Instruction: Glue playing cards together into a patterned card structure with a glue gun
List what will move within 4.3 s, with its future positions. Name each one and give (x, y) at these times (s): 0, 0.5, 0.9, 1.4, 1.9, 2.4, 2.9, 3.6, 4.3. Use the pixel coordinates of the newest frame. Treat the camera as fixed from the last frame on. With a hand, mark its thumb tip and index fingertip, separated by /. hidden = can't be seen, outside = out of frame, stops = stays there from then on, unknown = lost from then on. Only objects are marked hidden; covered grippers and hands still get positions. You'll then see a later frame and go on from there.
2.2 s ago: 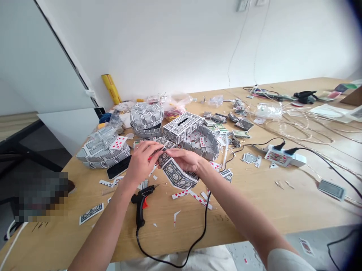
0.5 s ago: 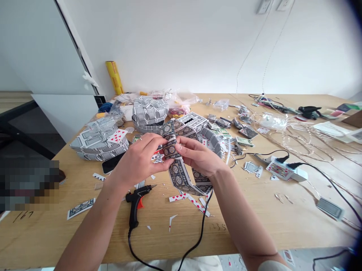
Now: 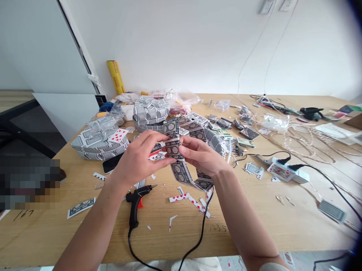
left hand: (173, 156)/(169, 141) (173, 156)/(170, 145) (174, 158)/(171, 145) (173, 158)/(175, 148) (172, 156)/(176, 144) (171, 156)/(173, 150) (171, 158)/(173, 148) (172, 157)/(173, 147) (170, 157)/(172, 145)
right hand: (177, 149)/(181, 152) (177, 150)/(180, 150) (179, 155)/(181, 151) (179, 156)/(179, 150) (178, 151)/(180, 147) (173, 155)/(174, 150) (173, 154)/(175, 149) (173, 153)/(175, 150) (177, 149)/(179, 147)

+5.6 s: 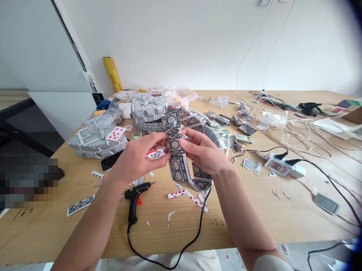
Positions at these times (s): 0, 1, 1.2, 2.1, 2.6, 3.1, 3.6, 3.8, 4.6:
patterned playing-card ring structure: (180, 149) (177, 148) (173, 143) (170, 141) (170, 146) (169, 146) (167, 148) (168, 148) (169, 149)
right hand: (176, 141)/(179, 142) (178, 138)/(182, 141) (175, 138)/(181, 138) (171, 155)/(167, 140) (171, 156)/(167, 141) (172, 159)/(171, 141) (172, 161)/(168, 145) stops

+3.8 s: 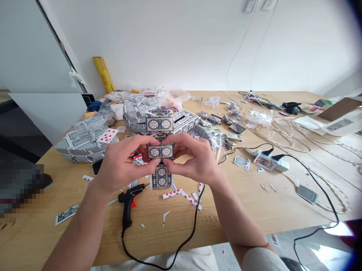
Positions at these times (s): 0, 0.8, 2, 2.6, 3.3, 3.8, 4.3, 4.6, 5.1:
patterned playing-card ring structure: (160, 149) (161, 150) (157, 139) (161, 139) (162, 143) (163, 143) (171, 138) (167, 143) (167, 151)
black hot glue gun with red trigger: (128, 200) (128, 200) (128, 200) (128, 200) (128, 200) (128, 200) (128, 200) (129, 198) (115, 198)
left hand: (156, 159)/(156, 144) (157, 158)/(158, 146) (152, 149)/(157, 133) (158, 151)/(161, 133) (159, 153)/(161, 137) (158, 154)/(163, 136) (133, 175)/(124, 188) (135, 208)/(123, 222) (126, 208)/(122, 208)
right hand: (165, 161)/(158, 146) (166, 161)/(160, 145) (161, 156)/(161, 134) (164, 153)/(162, 135) (166, 155)/(162, 140) (165, 157)/(164, 140) (175, 147)/(173, 133) (171, 149)/(170, 135) (171, 155)/(166, 142)

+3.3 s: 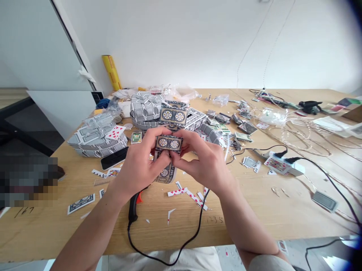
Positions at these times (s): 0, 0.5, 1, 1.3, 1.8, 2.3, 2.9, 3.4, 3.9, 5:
patterned playing-card ring structure: (170, 141) (171, 141) (179, 136) (174, 141) (175, 149) (172, 150) (168, 160) (164, 170) (162, 169) (166, 160)
black hot glue gun with red trigger: (134, 202) (134, 202) (134, 202) (136, 194) (123, 193) (120, 194) (107, 189) (131, 178) (126, 180) (132, 204)
left hand: (167, 151)/(170, 134) (166, 151)/(172, 133) (140, 172)/(131, 184) (141, 203)/(129, 216) (133, 203)/(129, 202) (133, 200)/(131, 200) (134, 182)/(124, 188) (153, 172)/(141, 165) (147, 173)/(139, 171) (150, 195)/(140, 199)
right hand: (174, 153)/(171, 137) (173, 155)/(173, 137) (183, 145)/(181, 130) (179, 147)/(178, 133) (179, 153)/(174, 140) (175, 152)/(173, 140) (170, 163)/(166, 150) (163, 173)/(158, 159) (162, 171)/(158, 155) (167, 167)/(162, 152)

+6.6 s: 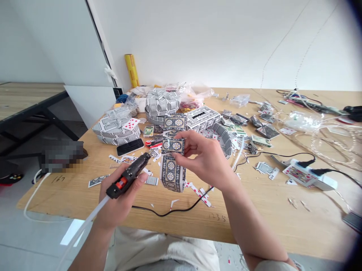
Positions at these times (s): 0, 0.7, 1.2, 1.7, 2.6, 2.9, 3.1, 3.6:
patterned playing-card ring structure: (174, 151) (165, 148) stops
black hot glue gun with red trigger: (128, 177) (126, 171) (126, 170) (127, 169) (120, 170) (129, 171) (121, 170) (118, 169)
right hand: (176, 155)/(173, 141) (171, 162)/(164, 155) (170, 161)/(164, 159) (172, 161)/(164, 159) (172, 160)/(164, 160) (170, 161)/(162, 161) (171, 161)/(163, 160) (172, 161)/(163, 157)

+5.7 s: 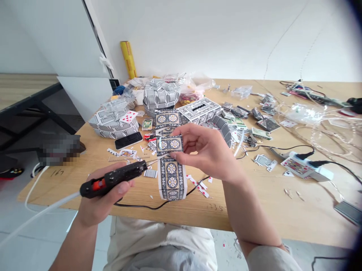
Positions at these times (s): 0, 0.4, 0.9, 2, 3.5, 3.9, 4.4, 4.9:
patterned playing-card ring structure: (170, 154) (177, 151) (185, 133) (185, 127) (187, 119) (187, 118) (193, 113) (211, 101)
black hot glue gun with red trigger: (114, 179) (94, 137) (147, 98) (159, 106) (163, 107) (162, 108) (159, 106) (147, 126)
left hand: (125, 180)/(129, 169) (112, 133)/(120, 147) (169, 103)/(162, 110) (181, 113)/(172, 119) (181, 116)/(172, 117) (181, 116)/(171, 118) (180, 108)/(174, 116) (174, 129)/(157, 133)
right hand: (170, 157)/(171, 140) (176, 152)/(179, 132) (183, 139)/(189, 121) (185, 131)/(192, 115) (189, 129)/(190, 117) (189, 129)/(188, 118) (194, 127)/(196, 113) (207, 116)/(217, 103)

